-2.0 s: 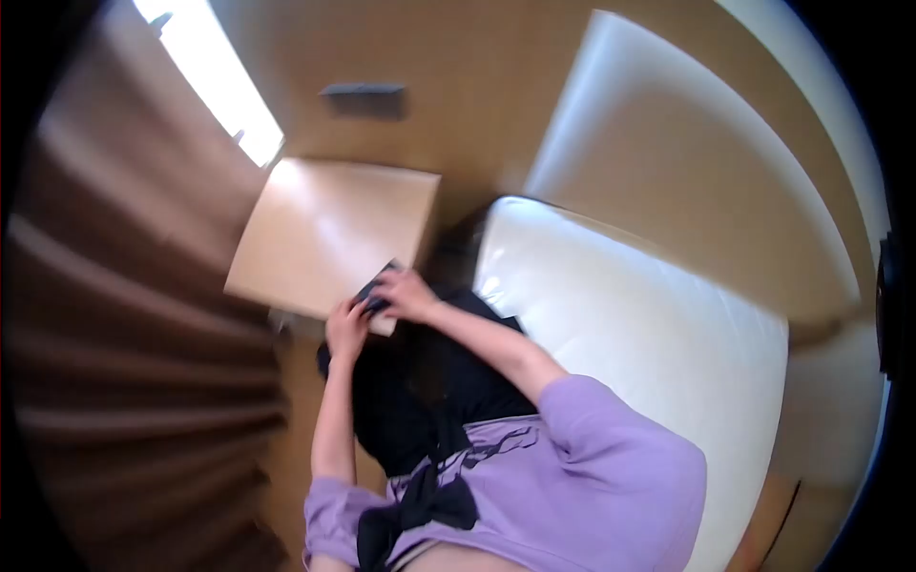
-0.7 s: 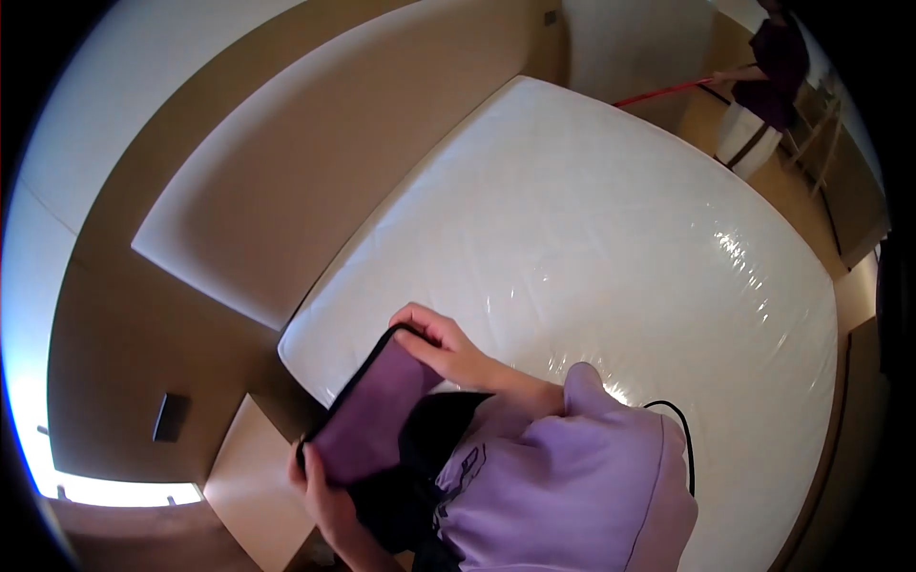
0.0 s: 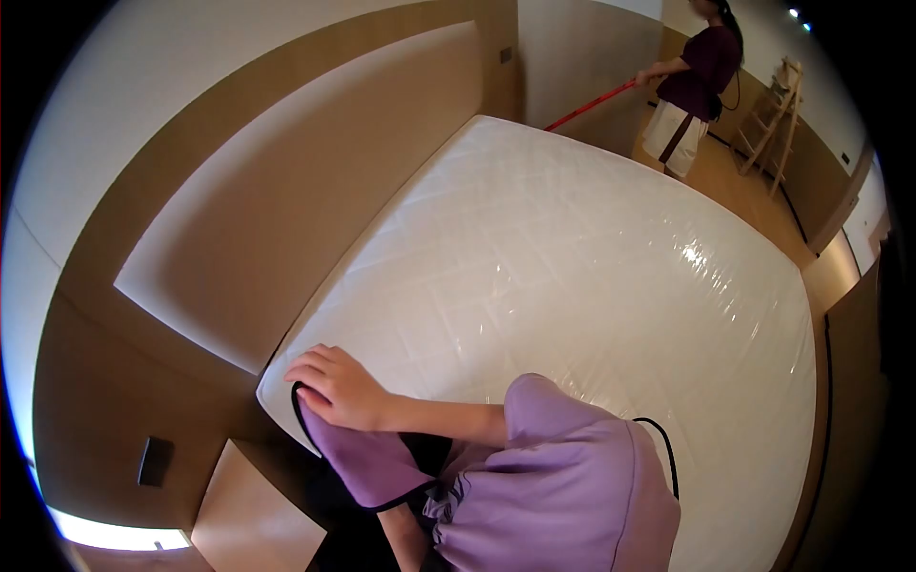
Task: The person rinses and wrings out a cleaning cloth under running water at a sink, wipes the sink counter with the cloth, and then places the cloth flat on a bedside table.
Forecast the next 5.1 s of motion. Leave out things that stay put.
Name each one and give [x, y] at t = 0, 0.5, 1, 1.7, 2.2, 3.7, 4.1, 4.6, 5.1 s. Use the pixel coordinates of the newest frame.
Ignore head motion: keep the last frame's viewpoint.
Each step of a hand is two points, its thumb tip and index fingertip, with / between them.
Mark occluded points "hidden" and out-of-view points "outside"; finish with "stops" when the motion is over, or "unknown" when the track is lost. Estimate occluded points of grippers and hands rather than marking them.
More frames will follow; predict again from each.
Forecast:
purple and gray cleaning cloth: [365, 458] [340, 473] [317, 482] [311, 495] [327, 515] [327, 517] [328, 515] [304, 535] hidden
left hand: [342, 445]/[356, 424] [312, 480]/[318, 460] [309, 496]/[308, 474] [305, 478]/[289, 470] [316, 461]/[302, 439] [313, 537]/[289, 516] [313, 534]/[293, 513] [301, 541]/[296, 522] outside
right hand: [305, 394]/[295, 383] [300, 523]/[276, 508] [276, 517]/[251, 526] [301, 453]/[335, 455] [315, 475]/[307, 485] [320, 536]/[290, 524] [330, 545]/[301, 530] [315, 570]/[296, 557] unknown

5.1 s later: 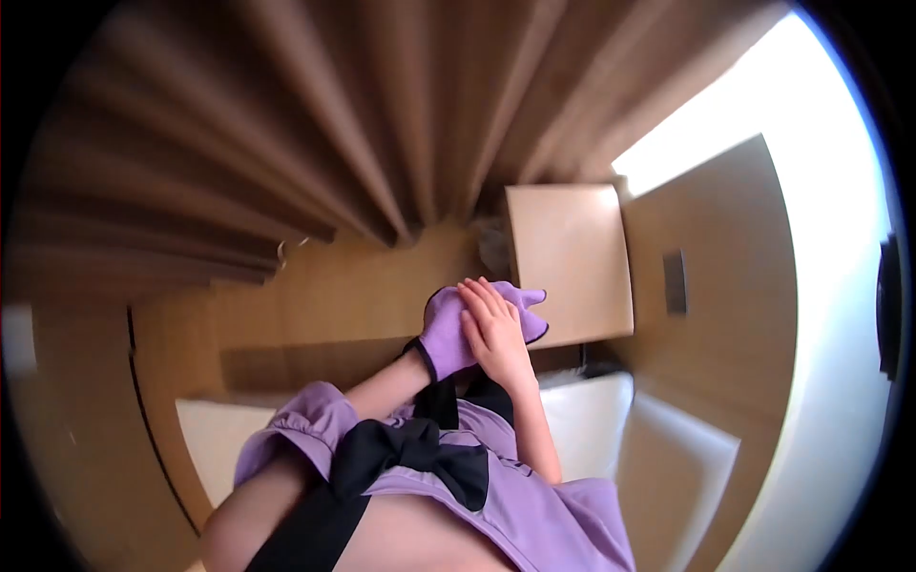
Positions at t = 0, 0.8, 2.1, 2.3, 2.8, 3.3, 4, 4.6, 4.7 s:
purple and gray cleaning cloth: [465, 326] [218, 408] [101, 407] [100, 430] [118, 497] [141, 539] outside outside outside
left hand: [480, 305]/[498, 295] [207, 398]/[205, 392] [104, 419]/[105, 413] [107, 443]/[106, 436] [124, 504]/[127, 504] [146, 550]/[148, 546] outside outside outside
right hand: [467, 316]/[467, 288] [231, 381]/[209, 376] [85, 391]/[88, 394] [85, 420]/[87, 421] [112, 495]/[113, 496] [139, 538]/[140, 537] outside outside outside

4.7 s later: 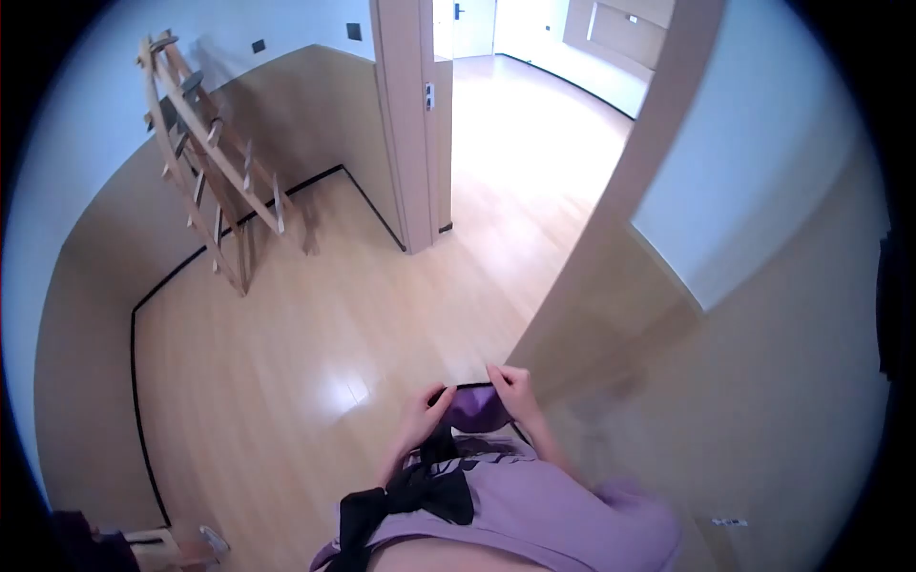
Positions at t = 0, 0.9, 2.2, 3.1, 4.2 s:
purple and gray cleaning cloth: [475, 408] [501, 161] [656, 109] [708, 130] [765, 182]
left hand: [453, 391]/[451, 397] [498, 143]/[493, 153] [653, 107]/[650, 111] [706, 129]/[705, 131] [765, 182]/[762, 183]
right hand: [491, 366]/[501, 382] [522, 160]/[520, 172] [670, 110]/[670, 113] [716, 131]/[718, 133] [772, 186]/[771, 187]

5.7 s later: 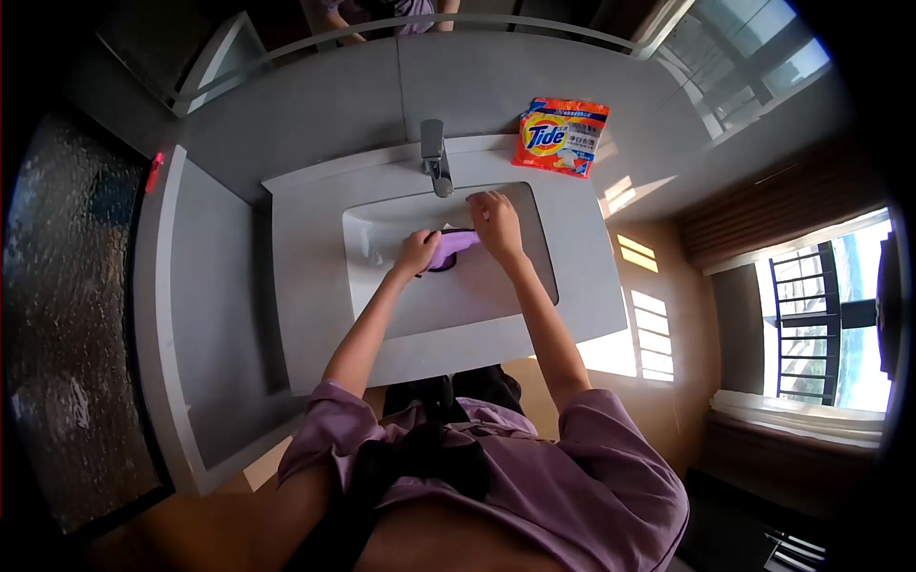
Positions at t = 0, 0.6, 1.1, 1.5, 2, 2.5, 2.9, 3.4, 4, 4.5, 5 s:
purple and gray cleaning cloth: [451, 247] [446, 235] [462, 217] [462, 223] [463, 224] [466, 220] [447, 235] [452, 233] [464, 242] [457, 238] [447, 232]
left hand: [439, 231]/[432, 238] [439, 209]/[445, 213] [432, 204]/[445, 206] [438, 203]/[450, 205] [427, 209]/[444, 211] [443, 199]/[458, 205] [430, 205]/[437, 212] [456, 207]/[455, 204] [446, 207]/[459, 209] [442, 208]/[453, 209] [433, 199]/[444, 207]
right hand: [468, 204]/[473, 201] [476, 160]/[459, 174] [439, 199]/[439, 194] [440, 197]/[439, 195] [441, 205]/[434, 200] [443, 207]/[441, 205] [485, 189]/[478, 216] [460, 192]/[443, 205] [446, 196]/[447, 204] [438, 205]/[443, 209] [444, 205]/[447, 212]

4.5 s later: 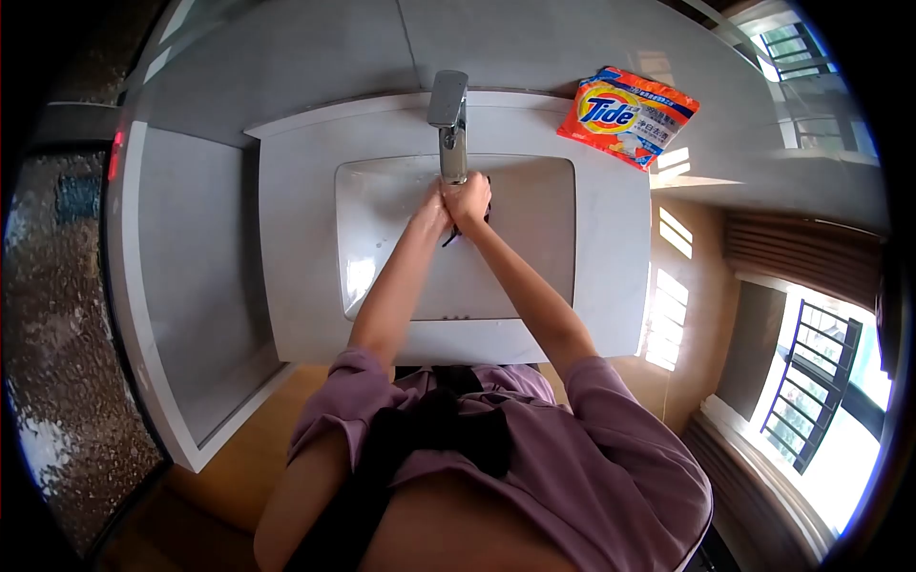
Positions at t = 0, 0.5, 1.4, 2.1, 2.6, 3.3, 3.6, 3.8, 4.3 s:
left hand: [454, 174]/[468, 177] [441, 169]/[455, 178] [437, 182]/[457, 187] [438, 179]/[455, 184] [453, 216]/[448, 222] [446, 182]/[466, 190] [449, 180]/[467, 187] [450, 183]/[468, 184] [457, 180]/[470, 191]
right hand: [446, 177]/[453, 180] [455, 176]/[460, 182] [437, 186]/[446, 192] [443, 183]/[450, 192] [468, 165]/[478, 177] [455, 183]/[462, 190] [448, 186]/[456, 192] [457, 176]/[462, 182] [452, 189]/[459, 197]

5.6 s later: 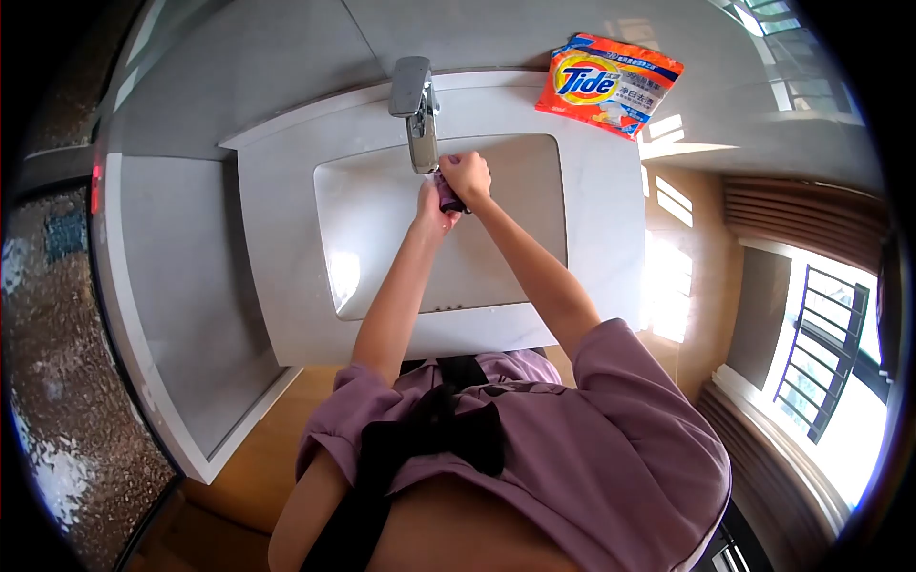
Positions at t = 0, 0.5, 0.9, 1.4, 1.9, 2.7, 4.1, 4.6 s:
purple and gray cleaning cloth: [449, 194] [442, 213] [446, 186] [421, 195] [436, 192] [452, 202] [424, 199] [453, 236]
left hand: [438, 176]/[453, 180] [430, 164]/[450, 168] [420, 197]/[413, 198] [413, 191]/[409, 189] [391, 166]/[416, 172] [425, 177]/[440, 180] [393, 175]/[406, 196] [430, 172]/[450, 177]
right hand: [442, 160]/[448, 167] [430, 173]/[436, 175] [442, 169]/[448, 170] [451, 186]/[459, 176] [454, 158]/[447, 163] [410, 185]/[426, 191] [450, 160]/[453, 175] [419, 185]/[426, 185]

